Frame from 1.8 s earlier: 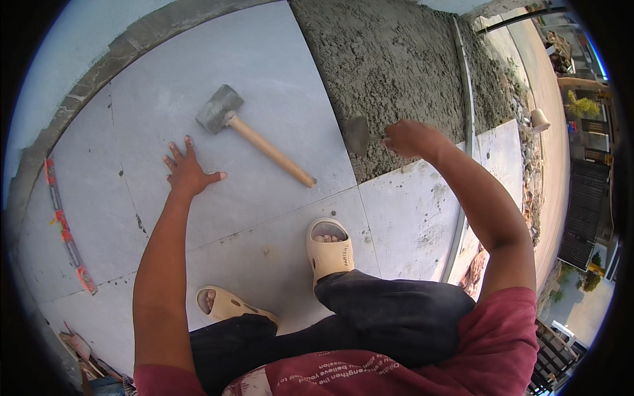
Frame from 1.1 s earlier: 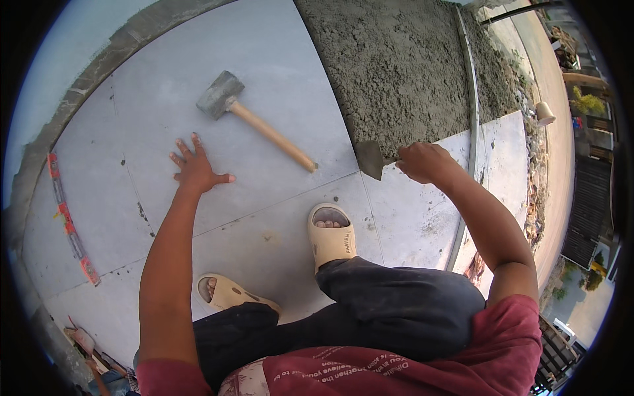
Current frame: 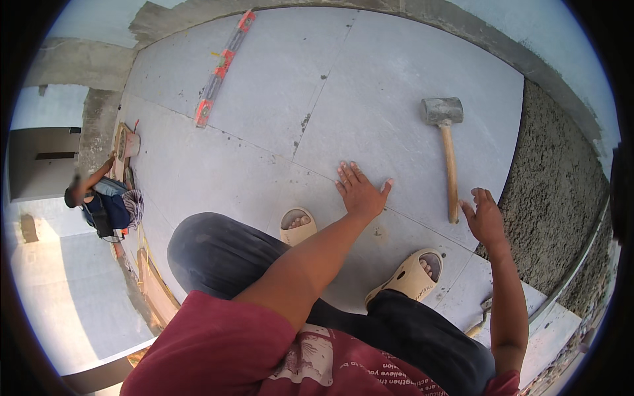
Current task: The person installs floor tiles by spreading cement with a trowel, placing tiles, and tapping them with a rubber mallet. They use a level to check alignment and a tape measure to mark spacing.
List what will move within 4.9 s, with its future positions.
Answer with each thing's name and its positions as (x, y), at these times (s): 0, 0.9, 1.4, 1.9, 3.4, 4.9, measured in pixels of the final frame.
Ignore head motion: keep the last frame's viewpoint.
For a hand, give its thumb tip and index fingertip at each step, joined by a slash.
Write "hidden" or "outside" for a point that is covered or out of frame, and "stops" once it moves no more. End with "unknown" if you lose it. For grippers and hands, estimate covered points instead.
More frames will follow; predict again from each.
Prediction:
rubber mallet with wooden handle: (446, 144) (569, 58) (451, 2) outside (457, 43) (466, 174)
left hand: (393, 187)/(356, 161) (433, 153)/(424, 97) (427, 154)/(417, 99) (429, 154)/(420, 98) (435, 151)/(424, 97) (385, 131)/(408, 97)
right hand: (467, 205)/(478, 195) (542, 133)/(535, 120) (467, 66)/(466, 79) (447, 56)/(447, 69) (471, 94)/(473, 116) (464, 309)/(466, 310)

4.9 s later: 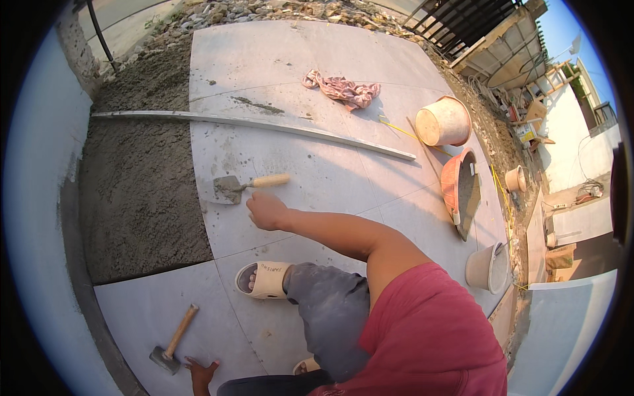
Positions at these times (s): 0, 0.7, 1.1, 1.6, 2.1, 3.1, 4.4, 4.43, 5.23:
left hand: (217, 362)/(185, 359) (207, 348)/(189, 340) (213, 331)/(195, 323) (256, 339)/(234, 329) (254, 378)/(236, 368) (249, 100)/(233, 104) (392, 10)/(376, 14) (391, 9)/(375, 12) (361, 38)/(355, 38)
right hand: (255, 218)/(255, 211) (371, 305)/(374, 303) (424, 305)/(407, 306) (444, 310)/(447, 269) (439, 287)/(427, 285) (496, 179)/(483, 189) (489, 97)/(488, 100) (488, 95)/(488, 97) (448, 107)/(448, 111)

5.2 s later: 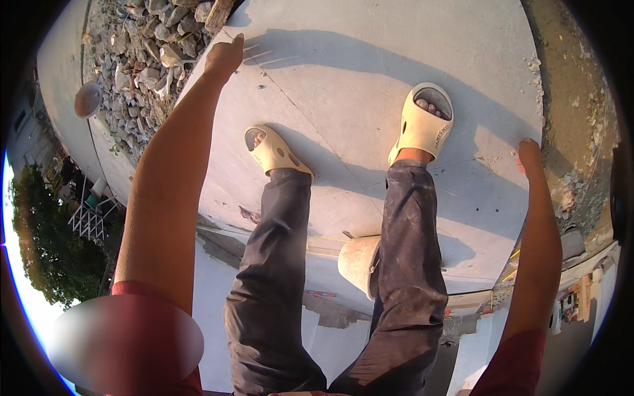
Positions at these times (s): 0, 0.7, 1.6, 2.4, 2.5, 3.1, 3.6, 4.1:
bunch of yellow spacer strips: hidden (288, 163) (212, 198) (199, 197) (206, 194) (182, 233) (216, 274) (243, 314)
yellow spacer strip: (171, 119) (171, 119) (186, 107) (169, 134) (175, 134) hidden hidden hidden
left hand: (241, 35)/(231, 59) (282, 172)/(293, 176) (214, 213)/(225, 207) (194, 205)/(200, 198) (203, 202)/(209, 197) (181, 238)/(181, 228) (217, 280)/(220, 275) (243, 314)/(241, 311)
right hand: (521, 141)/(520, 143) (446, 118)/(441, 108) (198, 96)/(196, 82) (179, 125)/(184, 118) (186, 128)/(191, 118) (174, 232)/(172, 234) (205, 274)/(210, 275) (241, 315)/(245, 315)

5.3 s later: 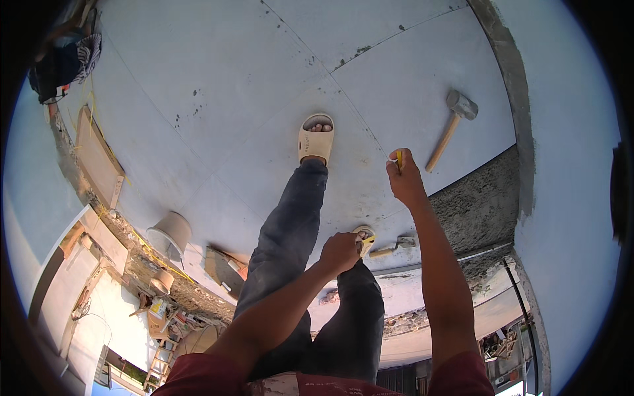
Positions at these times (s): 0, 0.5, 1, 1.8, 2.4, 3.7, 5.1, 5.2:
bunch of yellow spacer strips: (368, 240) (382, 231) (392, 221) (371, 212) (361, 214) (355, 219) (374, 210) (374, 209)
left hand: (361, 245)/(357, 244) (376, 236)/(373, 241) (387, 227)/(385, 235) (371, 214)/(367, 219) (363, 214)/(359, 218) (359, 219)/(353, 223) (370, 208)/(372, 210) (371, 207)/(372, 211)
right hand: (392, 162)/(390, 159) (342, 88)/(347, 88) (343, 92)/(348, 89) (351, 120)/(361, 118) (375, 207)/(372, 211) (404, 199)/(405, 201) (353, 69)/(353, 67) (349, 71)/(349, 67)

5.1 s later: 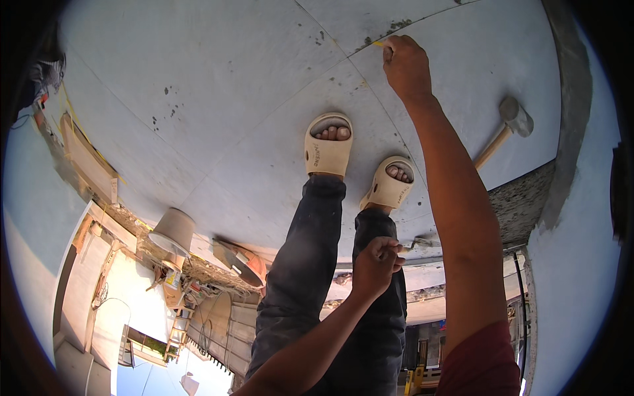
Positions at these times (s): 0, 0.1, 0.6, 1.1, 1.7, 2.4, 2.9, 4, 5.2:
rubber mallet with wooden handle: (503, 132) (503, 132) (503, 132) (503, 132) (503, 132) (503, 132) (494, 124) (489, 150) (604, 140)
bunch of yellow spacer strips: (399, 249) (400, 249) (372, 234) (397, 204) (526, 8) outside outside stops
left hand: (395, 246)/(396, 245) (397, 247)/(397, 246) (381, 232)/(378, 231) (390, 200)/(379, 186) (446, 66)/(442, 24) (452, 74)/(443, 27) (443, 53)/(441, 17) (435, 48)/(449, 9) (442, 93)/(475, 48)
right hand: (386, 51)/(387, 47) (380, 51)/(381, 46) (378, 210)/(371, 203) (411, 197)/(405, 200) (532, 21)/(531, 19) outside (472, 157)/(484, 162) (461, 175)/(448, 165) (571, 146)/(552, 136)

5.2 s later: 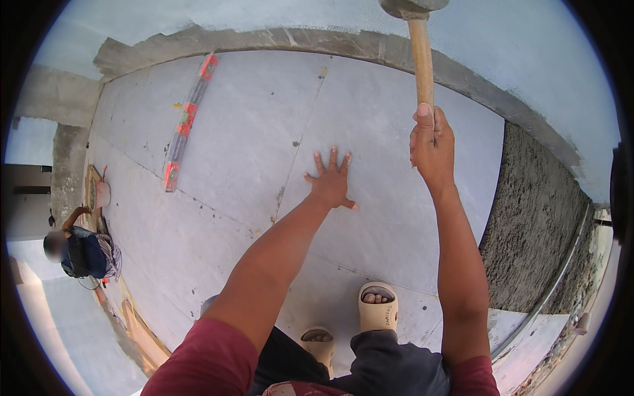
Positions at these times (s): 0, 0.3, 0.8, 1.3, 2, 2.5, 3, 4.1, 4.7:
rubber mallet with wooden handle: (420, 45) (390, 73) (401, 76) (447, 179) (363, 209) (375, 200) (413, 154) (234, 139) (548, 186)
left hand: (355, 210)/(346, 154) (357, 210)/(348, 155) (356, 207)/(345, 154) (349, 258)/(315, 241) (350, 257)/(318, 239) (282, 249)/(272, 231) (285, 252)/(271, 231) (284, 253)/(275, 235) (380, 230)/(355, 181)
right hand: (419, 106)/(416, 129) (404, 115)/(409, 141) (416, 135)/(414, 162) (427, 260)/(417, 267) (383, 255)/(391, 264) (394, 260)/(392, 270) (400, 251)/(393, 239) (273, 171)/(290, 180) (504, 222)/(477, 222)

